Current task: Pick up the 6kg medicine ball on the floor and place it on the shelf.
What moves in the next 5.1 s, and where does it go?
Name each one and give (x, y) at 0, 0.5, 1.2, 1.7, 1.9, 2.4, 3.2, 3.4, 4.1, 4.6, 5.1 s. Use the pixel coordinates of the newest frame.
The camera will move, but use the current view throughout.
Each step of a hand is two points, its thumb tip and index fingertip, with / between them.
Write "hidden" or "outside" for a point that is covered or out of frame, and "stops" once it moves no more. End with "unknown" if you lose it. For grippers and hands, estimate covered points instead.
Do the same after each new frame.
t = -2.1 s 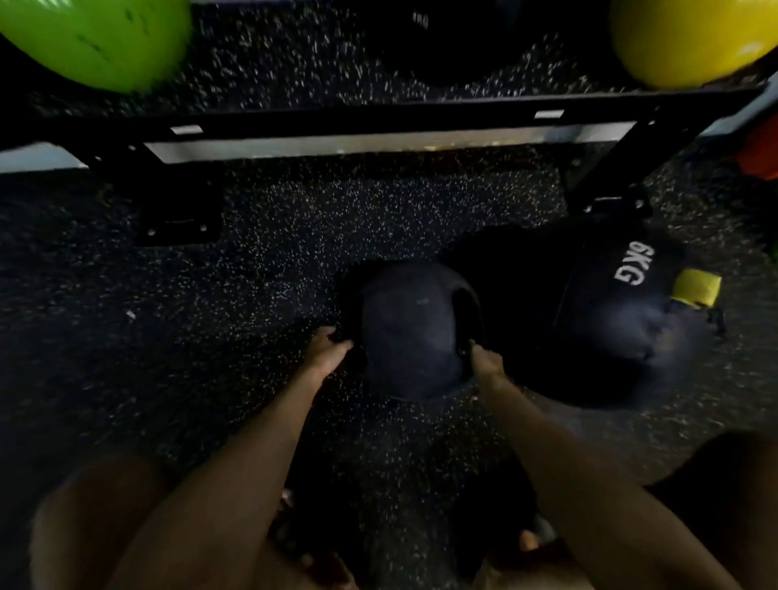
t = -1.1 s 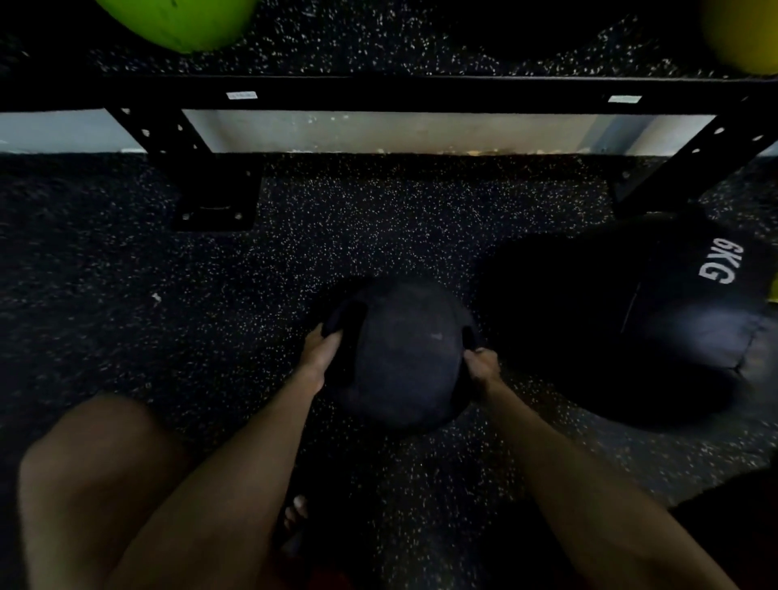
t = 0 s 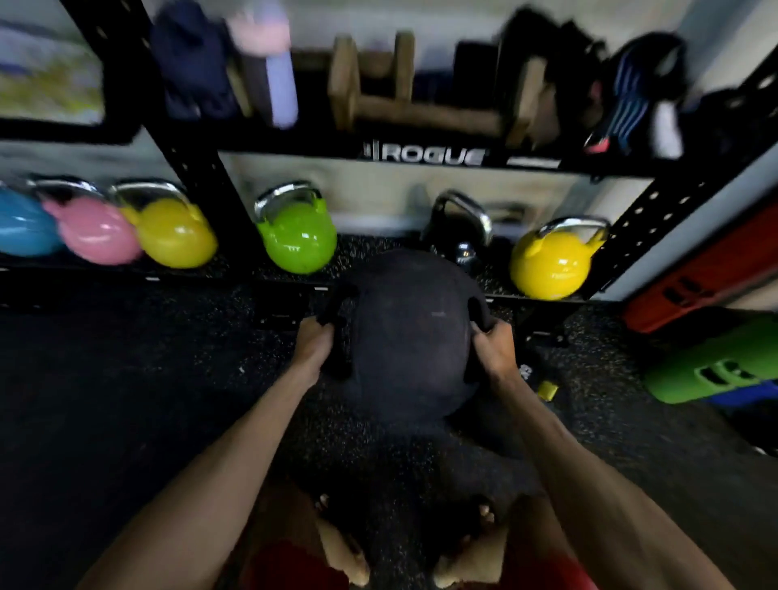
black dual-handle medicine ball: (410, 337) outside hidden hidden hidden outside outside outside stops
left hand: (326, 323)/(342, 320) outside unknown
right hand: (471, 317)/(469, 321) outside unknown

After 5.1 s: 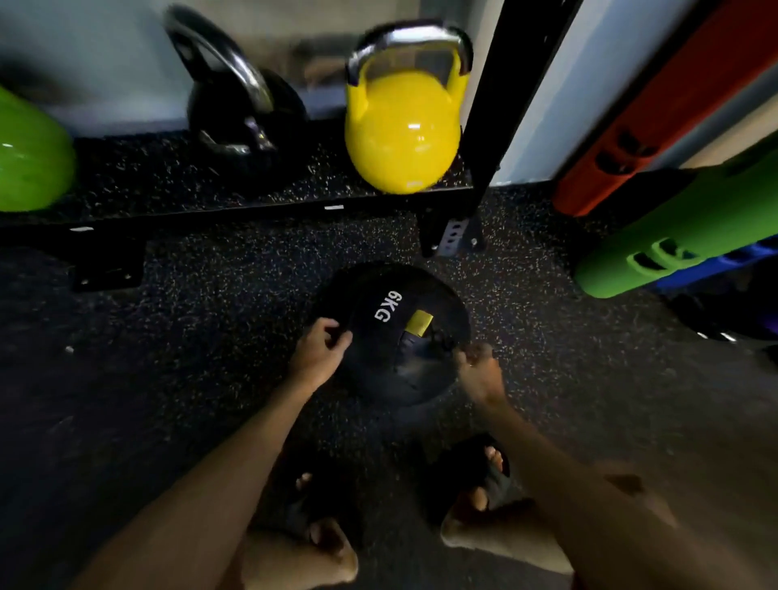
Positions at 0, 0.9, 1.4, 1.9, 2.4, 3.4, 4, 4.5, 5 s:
black 6KG medicine ball with yellow tab: (399, 335) (398, 340) (359, 365) hidden hidden hidden hidden hidden hidden
left hand: (350, 335)/(341, 330) (334, 308)/(353, 313) (176, 318)/(248, 318) unknown
right hand: (454, 353)/(465, 356) (477, 338)/(463, 331) (527, 303)/(495, 303) unknown

